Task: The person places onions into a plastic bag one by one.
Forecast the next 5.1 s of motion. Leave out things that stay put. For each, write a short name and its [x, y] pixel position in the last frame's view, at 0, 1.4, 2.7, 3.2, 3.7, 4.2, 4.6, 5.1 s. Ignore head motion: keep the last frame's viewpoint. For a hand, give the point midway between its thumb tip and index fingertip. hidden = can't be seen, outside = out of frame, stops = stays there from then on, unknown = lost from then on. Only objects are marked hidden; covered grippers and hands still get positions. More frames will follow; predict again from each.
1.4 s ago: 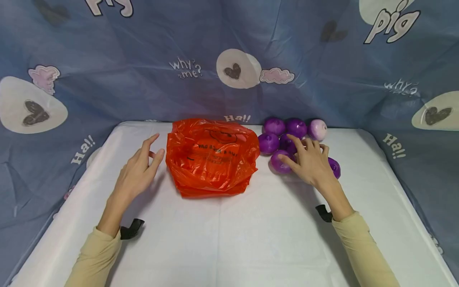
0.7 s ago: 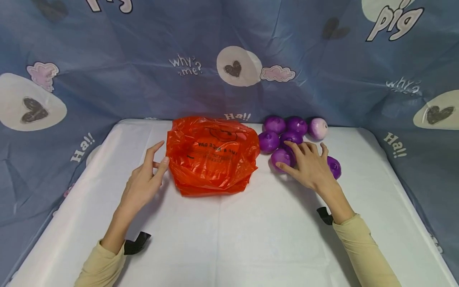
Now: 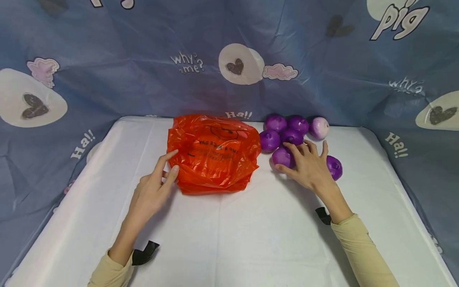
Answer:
light purple onion: [283, 158] [279, 155] [225, 132] [207, 140] [197, 147] [193, 149] [193, 154] [193, 159]
left hand: [173, 160] [175, 164] [177, 165] [178, 165] [178, 165] [178, 167] [178, 170] [179, 173]
right hand: [276, 154] [275, 152] [220, 131] [203, 139] [193, 146] [190, 148] [190, 152] [189, 156]

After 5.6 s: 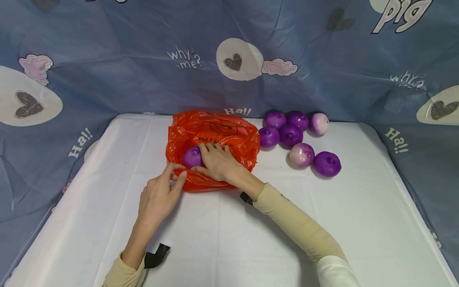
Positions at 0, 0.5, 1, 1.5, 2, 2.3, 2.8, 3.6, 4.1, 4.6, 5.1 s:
dark purple onion: [269, 137] [269, 137] [269, 137] [269, 137] [269, 137] [269, 137] [269, 137] [269, 136] [267, 136] [268, 136] [267, 121]
right hand: [190, 156] [188, 153] [196, 140] [210, 128] [236, 117] [249, 117] [264, 126] [262, 136] [262, 136] [263, 135] [263, 120]

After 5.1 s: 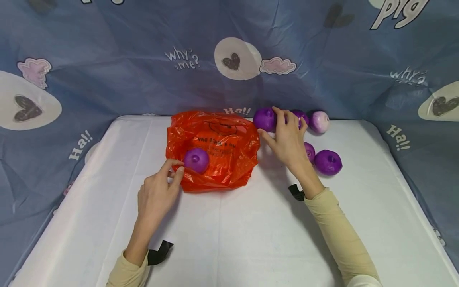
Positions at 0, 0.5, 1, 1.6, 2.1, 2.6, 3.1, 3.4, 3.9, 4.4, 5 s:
dark purple onion: [265, 120] [246, 117] [214, 133] [203, 146] [208, 140] [210, 142] [208, 145] [209, 146] [209, 146] [213, 146] [213, 146]
right hand: [262, 119] [241, 117] [210, 134] [200, 145] [205, 140] [207, 141] [205, 144] [205, 145] [205, 145] [213, 136] [245, 121]

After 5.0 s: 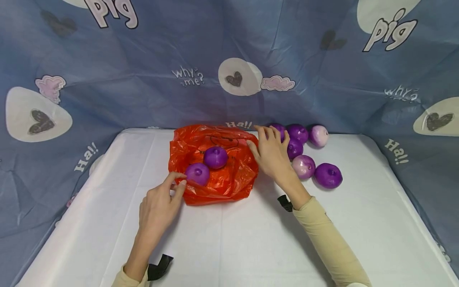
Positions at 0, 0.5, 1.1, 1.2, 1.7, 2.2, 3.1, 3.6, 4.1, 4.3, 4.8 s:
dark purple onion: [294, 148] [294, 148] [294, 148] [294, 148] [288, 146] [287, 146] [286, 142] [273, 136] [252, 138] [244, 138] [224, 149]
right hand: [247, 133] [266, 137] [277, 142] [278, 142] [282, 144] [282, 146] [280, 142] [269, 136] [248, 137] [240, 138] [220, 149]

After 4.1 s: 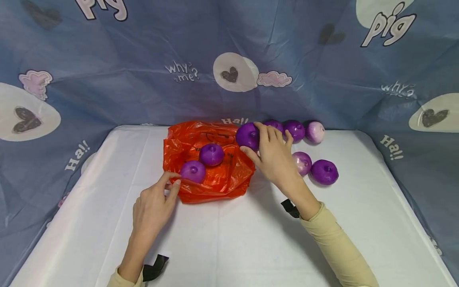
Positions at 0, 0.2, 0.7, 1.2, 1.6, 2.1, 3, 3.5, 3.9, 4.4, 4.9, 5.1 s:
dark purple onion: [248, 137] [241, 137] [220, 148] [214, 157] [213, 161] [213, 173] stops
right hand: [244, 135] [236, 136] [216, 147] [208, 155] [208, 159] [211, 167] [213, 165] [219, 160] [232, 152] [254, 148] [275, 156] [283, 159]

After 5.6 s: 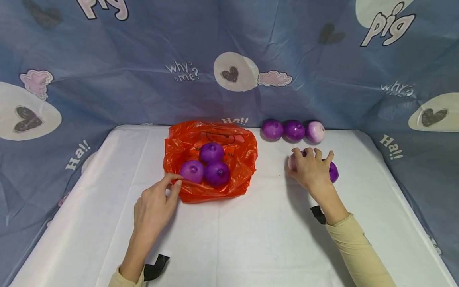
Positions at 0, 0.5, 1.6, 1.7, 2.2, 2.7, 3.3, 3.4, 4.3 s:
pale pink and white onion: [296, 162] [294, 163] [285, 161] [284, 161] [277, 158] [273, 150] [260, 144] [256, 144] [224, 141]
right hand: [287, 162] [286, 161] [276, 157] [274, 155] [268, 154] [262, 148] [253, 142] [250, 141] [218, 140]

